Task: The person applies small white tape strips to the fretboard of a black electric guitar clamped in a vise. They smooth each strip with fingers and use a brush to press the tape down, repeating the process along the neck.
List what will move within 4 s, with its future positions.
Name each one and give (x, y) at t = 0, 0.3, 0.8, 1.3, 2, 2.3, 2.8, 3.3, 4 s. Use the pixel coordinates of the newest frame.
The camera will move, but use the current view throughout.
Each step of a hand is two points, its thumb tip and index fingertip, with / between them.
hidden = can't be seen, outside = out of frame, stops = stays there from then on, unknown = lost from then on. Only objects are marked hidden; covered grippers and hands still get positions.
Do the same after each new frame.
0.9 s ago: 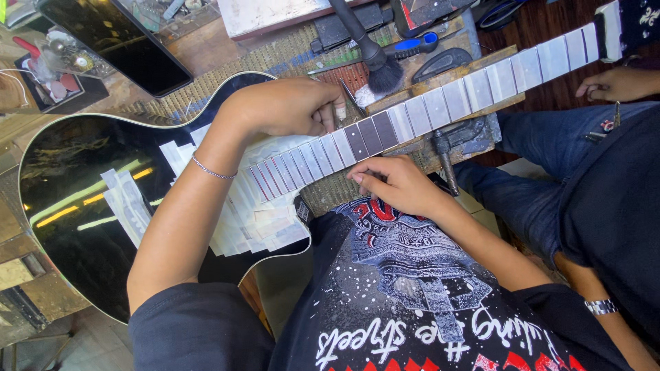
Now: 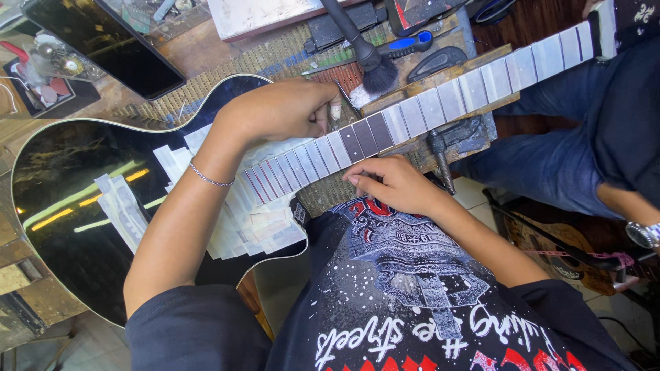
small white masking tape strip: (327, 155) (327, 155) (327, 155) (330, 157) (338, 217) (278, 224) (264, 206) stops
left hand: (315, 132)/(334, 116) (310, 129)/(329, 110) (312, 138)/(319, 118) (314, 168)/(316, 153) (332, 234)/(330, 226) (263, 232)/(250, 231) (235, 219)/(224, 215) (240, 218)/(227, 209) (234, 223)/(219, 215)
right hand: (354, 180)/(345, 182) (356, 179)/(347, 181) (356, 181)/(345, 181) (352, 173)/(338, 146) (345, 210)/(341, 208) (300, 221)/(293, 219) (290, 208)/(275, 189) (290, 205)/(278, 186) (286, 210)/(277, 192)

